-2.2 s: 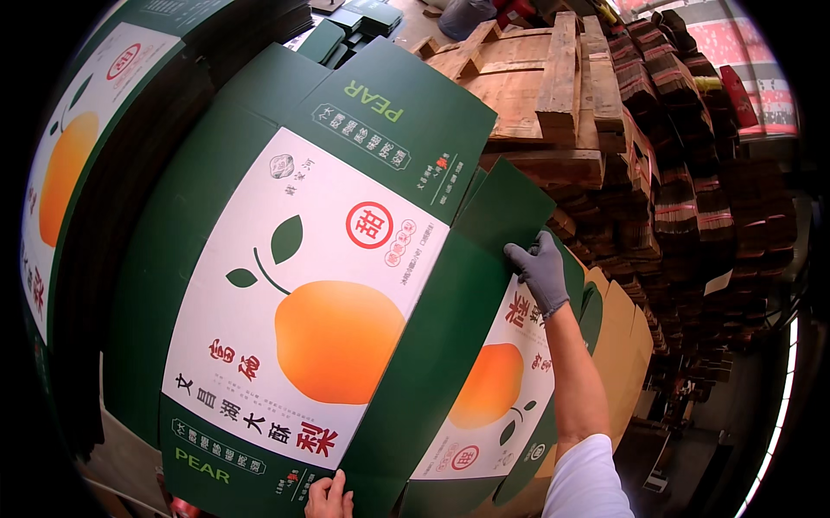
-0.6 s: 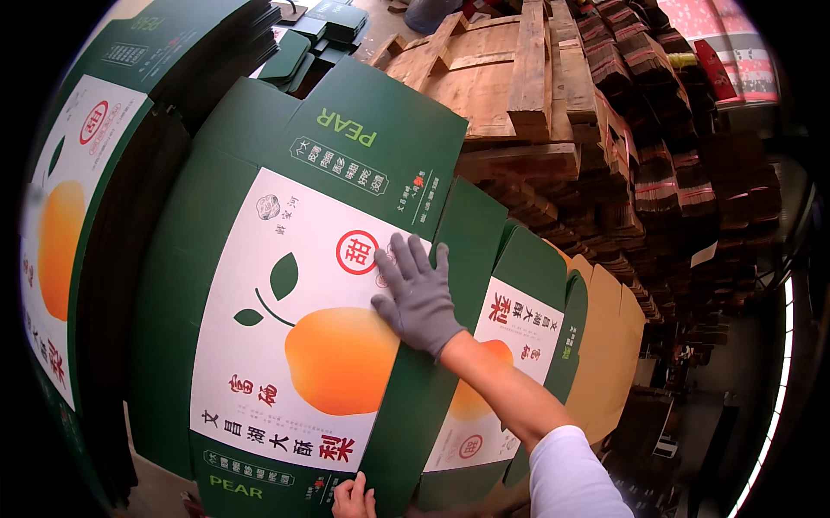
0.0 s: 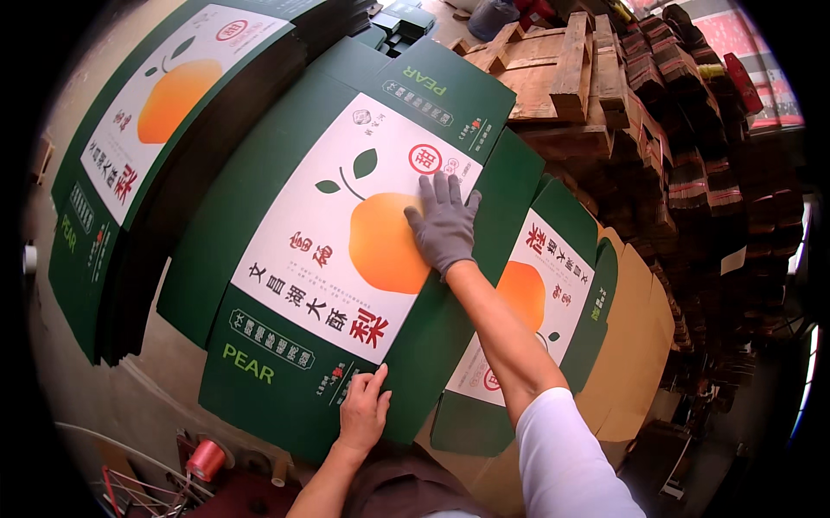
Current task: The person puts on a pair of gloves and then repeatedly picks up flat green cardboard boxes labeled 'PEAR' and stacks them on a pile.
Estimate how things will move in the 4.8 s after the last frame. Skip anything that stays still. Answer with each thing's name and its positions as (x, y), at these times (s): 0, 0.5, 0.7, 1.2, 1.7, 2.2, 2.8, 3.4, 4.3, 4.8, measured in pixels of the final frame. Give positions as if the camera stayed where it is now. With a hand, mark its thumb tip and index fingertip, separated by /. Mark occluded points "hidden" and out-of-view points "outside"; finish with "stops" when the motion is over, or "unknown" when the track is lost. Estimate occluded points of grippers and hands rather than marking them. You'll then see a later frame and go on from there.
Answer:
flat green PEAR box sheet: (169, 101) (169, 101) (169, 101) (168, 119) (362, 297) (361, 220) (362, 229) stops
green pear box sheet with rounded flaps: (629, 343) (629, 343) (629, 343) (629, 343) (629, 343) (629, 343) (612, 351) (617, 343) (671, 337) (532, 319)
left hand: (388, 395)/(384, 368) (250, 356)/(234, 324) (128, 285)/(99, 246) (154, 318)/(141, 280) (343, 468)/(336, 445) (336, 415)/(333, 381) (377, 387)/(368, 354) (354, 377)/(344, 341) (435, 396)/(423, 375) (396, 407)/(393, 409)
right hand: (408, 209)/(428, 177) (343, 320)/(358, 276) (350, 328)/(365, 284) (344, 312)/(362, 269) (432, 319)/(427, 304) (432, 250)/(448, 248) (592, 425)/(591, 427) (601, 424)/(597, 430) (618, 486)/(621, 486) (496, 285)/(491, 284)

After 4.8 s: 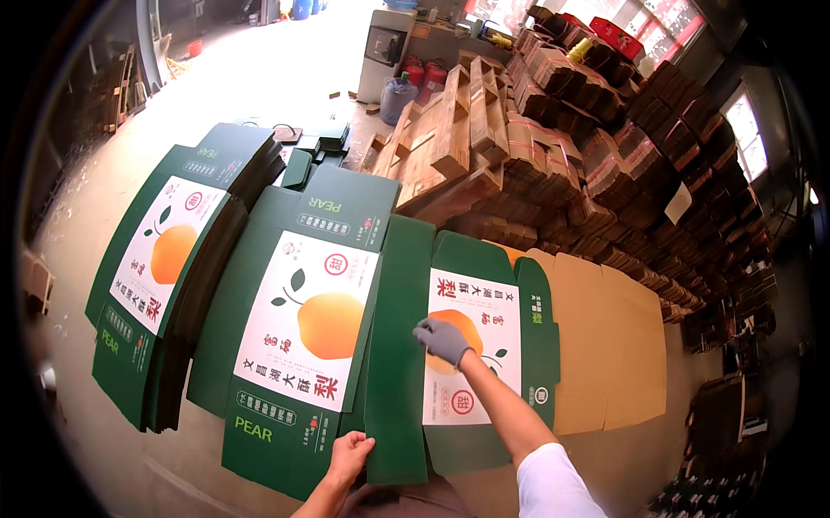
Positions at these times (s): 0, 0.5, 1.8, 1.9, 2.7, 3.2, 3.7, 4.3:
green pear box sheet with rounded flaps: (458, 347) (433, 322) (394, 349) (399, 349) (422, 350) (422, 349) (427, 348) (429, 347)
left hand: (373, 439)/(372, 442) (378, 460)/(374, 458) (356, 460)/(352, 456) (358, 455)/(351, 444) (363, 443)/(356, 420) stops
right hand: (416, 331)/(419, 332) (428, 248)/(437, 251) (427, 256)/(433, 254) (436, 250)/(441, 247) (453, 242)/(455, 240) stops

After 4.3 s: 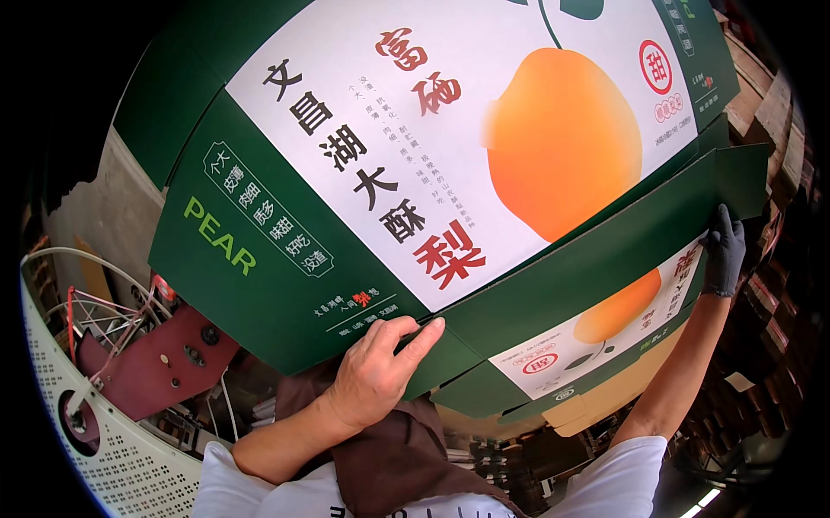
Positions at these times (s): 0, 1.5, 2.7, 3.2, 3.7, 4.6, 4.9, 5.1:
left hand: (409, 350)/(435, 322) (407, 344)/(423, 316) (409, 335)/(425, 308) (398, 338)/(411, 311) (411, 328)/(429, 304) unknown

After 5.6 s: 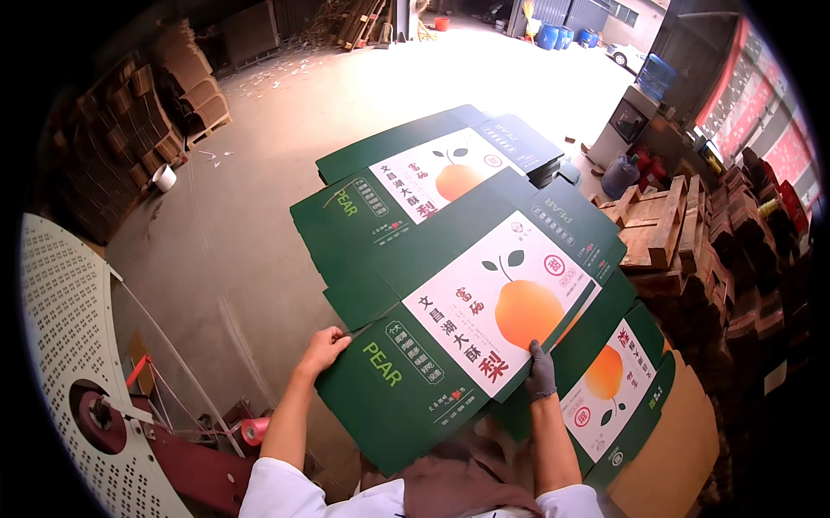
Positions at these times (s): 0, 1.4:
flat green PEAR box sheet: (502, 302) (548, 303)
left hand: (350, 339)/(343, 338) (494, 375)/(499, 359)
right hand: (535, 341)/(528, 336) (626, 491)/(620, 493)

